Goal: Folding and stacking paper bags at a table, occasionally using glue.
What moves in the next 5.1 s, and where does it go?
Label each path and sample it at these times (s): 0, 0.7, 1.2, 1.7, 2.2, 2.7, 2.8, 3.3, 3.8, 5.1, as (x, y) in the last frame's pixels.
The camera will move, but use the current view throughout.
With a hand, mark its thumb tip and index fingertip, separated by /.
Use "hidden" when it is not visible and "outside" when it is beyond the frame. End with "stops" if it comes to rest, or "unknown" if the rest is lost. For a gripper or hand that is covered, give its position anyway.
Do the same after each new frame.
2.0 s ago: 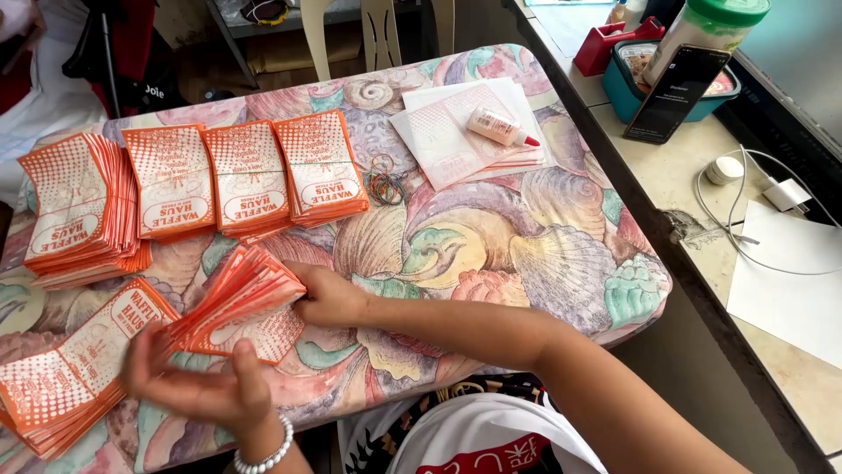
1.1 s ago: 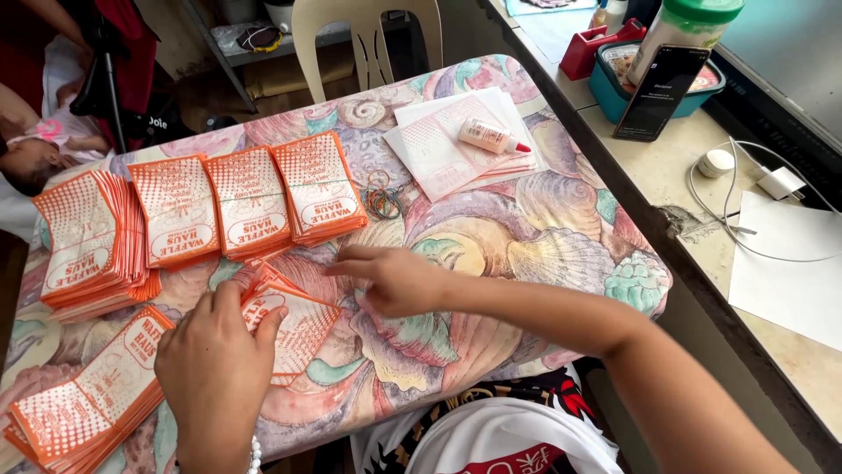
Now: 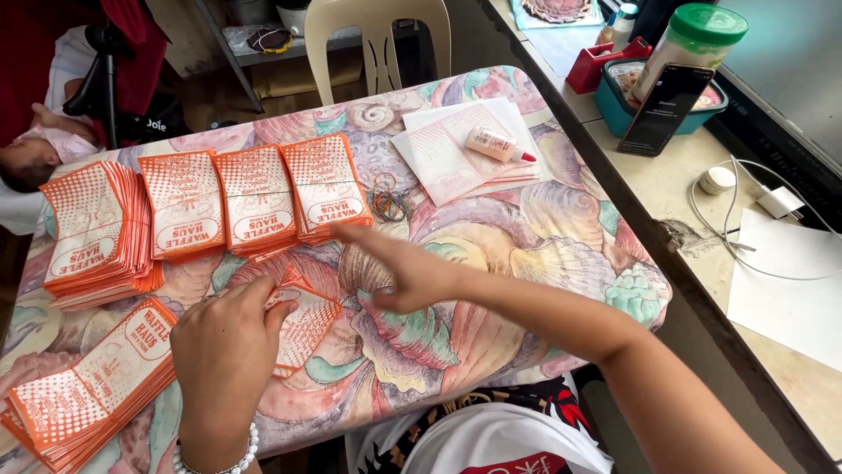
stack of orange Waffle Haus paper bags: (300, 323) (264, 325) (251, 316) (258, 321) (265, 322) (266, 327) (268, 329) (269, 329) (271, 340) (269, 332)
left hand: (293, 306)/(267, 309) (264, 365)/(166, 352) (283, 344)/(246, 309) (298, 352)/(275, 324) (307, 353)/(298, 358) (305, 358)/(295, 363) (307, 358)/(300, 369) (306, 357)/(277, 347) (298, 364)/(273, 366) (237, 366)/(190, 345)
right hand: (368, 299)/(335, 227) (307, 319)/(297, 304) (310, 311)/(299, 297) (309, 306)/(305, 295) (318, 307)/(305, 297) (518, 179)/(498, 187) (582, 158)/(562, 162) (669, 144)/(667, 118) (659, 159)/(644, 142) (336, 349)/(284, 264)

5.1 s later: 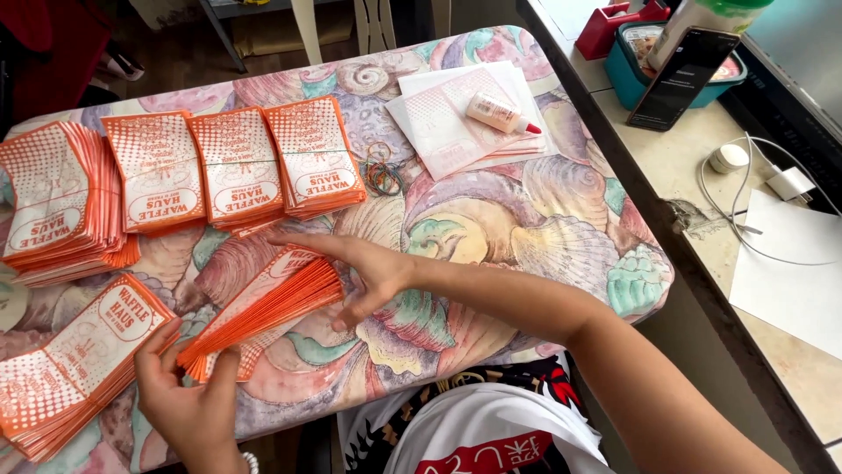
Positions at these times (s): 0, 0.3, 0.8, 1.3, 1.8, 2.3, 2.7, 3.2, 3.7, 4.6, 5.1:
stack of orange Waffle Haus paper bags: (263, 309) (272, 293) (278, 292) (271, 313) (269, 321) (270, 318) (262, 314) (262, 321) (241, 297) (230, 301) (220, 310)
left hand: (230, 345)/(178, 323) (246, 333)/(205, 318) (250, 349)/(197, 311) (245, 351)/(231, 343) (236, 368)/(159, 370) (264, 359)/(210, 333) (276, 361)/(218, 338) (297, 373)/(223, 349) (286, 355)/(204, 345) (302, 345)/(195, 312) (456, 185)/(439, 138)
right hand: (336, 329)/(278, 237) (325, 308)/(299, 236) (339, 285)/(305, 227) (287, 296)/(275, 285) (215, 300)/(216, 300) (212, 314)/(189, 307) (249, 330)/(159, 310) (303, 317)/(201, 312) (321, 290)/(250, 269) (681, 142)/(666, 128) (490, 151)/(471, 131)

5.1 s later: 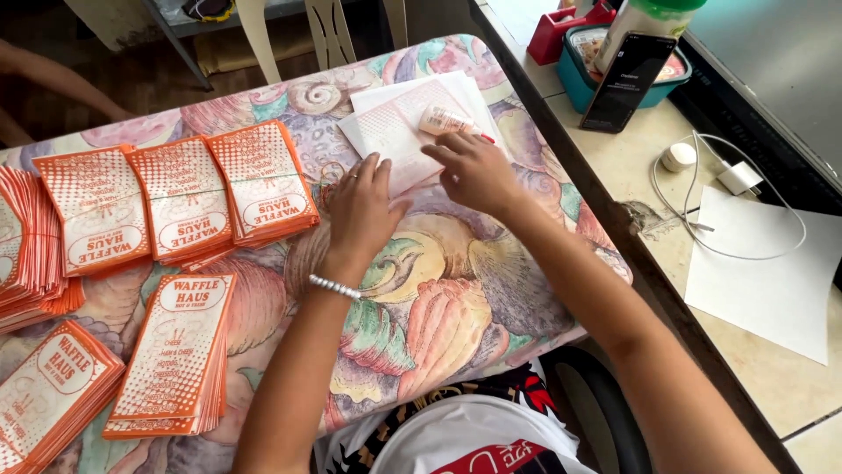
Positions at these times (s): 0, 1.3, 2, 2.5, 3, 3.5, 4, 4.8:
bunch of unfolded printed bag sheets: (401, 136) (415, 131) (413, 118) (417, 114) (417, 122) (413, 124) stops
left hand: (410, 206)/(389, 161) (399, 174)/(393, 173) (394, 146)/(373, 136) (401, 172)/(400, 162) (385, 167)/(392, 173) (386, 163)/(393, 169) (388, 165)/(389, 164) (397, 167)/(393, 165)
right hand: (443, 169)/(421, 151) (619, 123)/(608, 110) (415, 144)/(411, 143) (414, 138)/(411, 129) (513, 92)/(509, 86) (567, 94)/(571, 58) (436, 133)/(442, 116) (463, 125)/(469, 96)

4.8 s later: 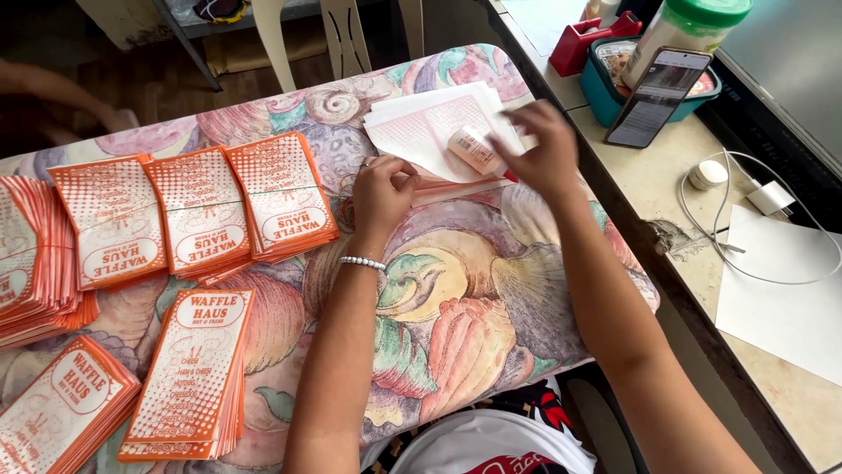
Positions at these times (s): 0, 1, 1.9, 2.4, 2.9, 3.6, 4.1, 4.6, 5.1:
bunch of unfolded printed bag sheets: (429, 138) (418, 154) (399, 217) (397, 254) (406, 232) (407, 248) (413, 275) (410, 296) (411, 279)
blank white paper sheet: hidden hidden (378, 148) (377, 196) (768, 232) (816, 349) (798, 343) (758, 327) (758, 327)
left hand: (419, 182)/(415, 179) (357, 136)/(381, 150) (353, 205)/(354, 191) (369, 221)/(349, 198) (375, 198)/(370, 177) (375, 213)/(372, 198) (385, 251)/(390, 228) (367, 258)/(343, 246) (361, 252)/(349, 241)
right hand: (490, 142)/(498, 112) (436, 197)/(436, 163) (442, 124)/(455, 115) (387, 174)/(402, 163) (801, 194)/(809, 197) (837, 277)/outside (701, 158)/(691, 106) (425, 188)/(419, 182) (431, 171)/(423, 166)

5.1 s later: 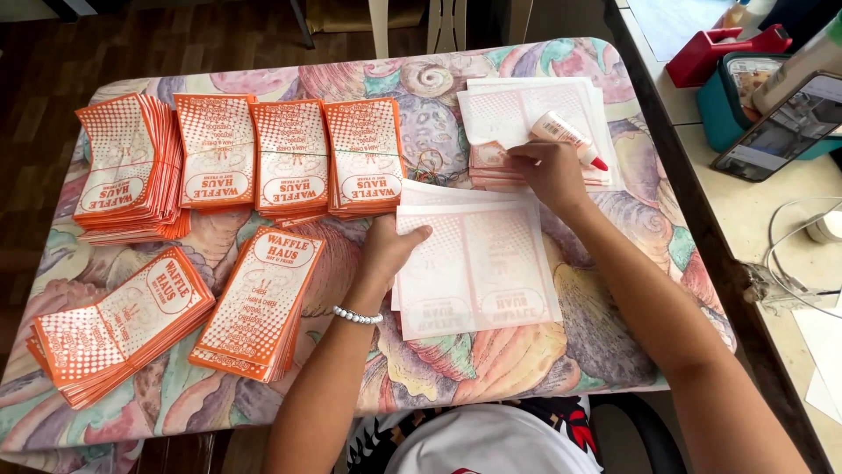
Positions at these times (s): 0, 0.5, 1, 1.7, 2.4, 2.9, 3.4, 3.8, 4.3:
glue bottle with red cap: (566, 138) (566, 138) (513, 169) (558, 145) stops
bunch of unfolded printed bag sheets: (474, 263) (452, 292) (476, 259) (477, 269) (477, 269) (478, 252) (470, 222) (469, 215) (458, 203)
single unfolded printed bag sheet: (524, 121) (472, 227) (477, 239) (475, 248) (473, 250) (474, 233) (466, 204) (468, 200) (459, 197)
left hand: (431, 226)/(420, 214) (427, 202)/(416, 220) (434, 230)/(418, 218) (441, 242)/(439, 224) (440, 242)/(440, 225) (443, 231)/(442, 210) (434, 220)/(432, 208) (431, 222)/(430, 215) (415, 214)/(411, 211)
right hand: (515, 160)/(508, 153) (446, 284)/(444, 280) (508, 194)/(515, 165) (742, 194)/(738, 177) (755, 162)/(769, 144) (743, 169)/(739, 159) (784, 169)/(799, 141) (768, 172)/(781, 145) (768, 173)/(788, 145)

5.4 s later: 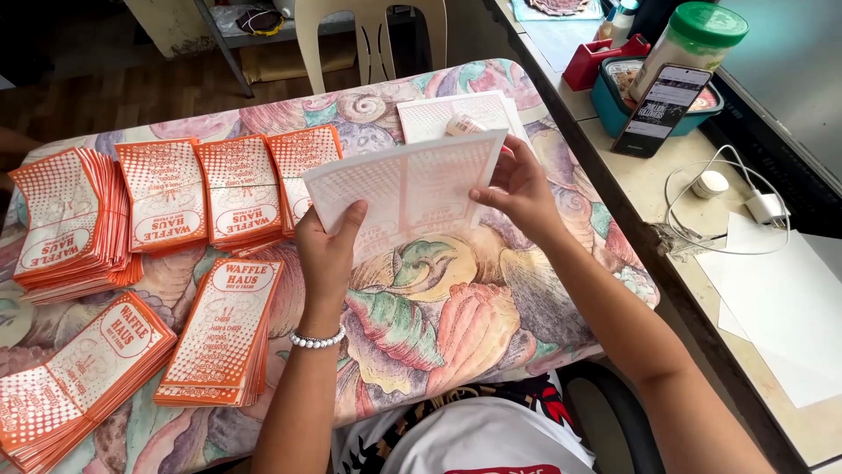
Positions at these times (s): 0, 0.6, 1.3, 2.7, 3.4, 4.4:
left hand: (362, 202)/(359, 201) (335, 205)/(336, 204) (329, 209)/(327, 201) (342, 214)/(341, 205) (341, 216)/(343, 210) (339, 218)/(344, 219)
right hand: (463, 199)/(487, 132) (445, 196)/(462, 143) (451, 192)/(476, 131) (455, 191)/(473, 142) stops

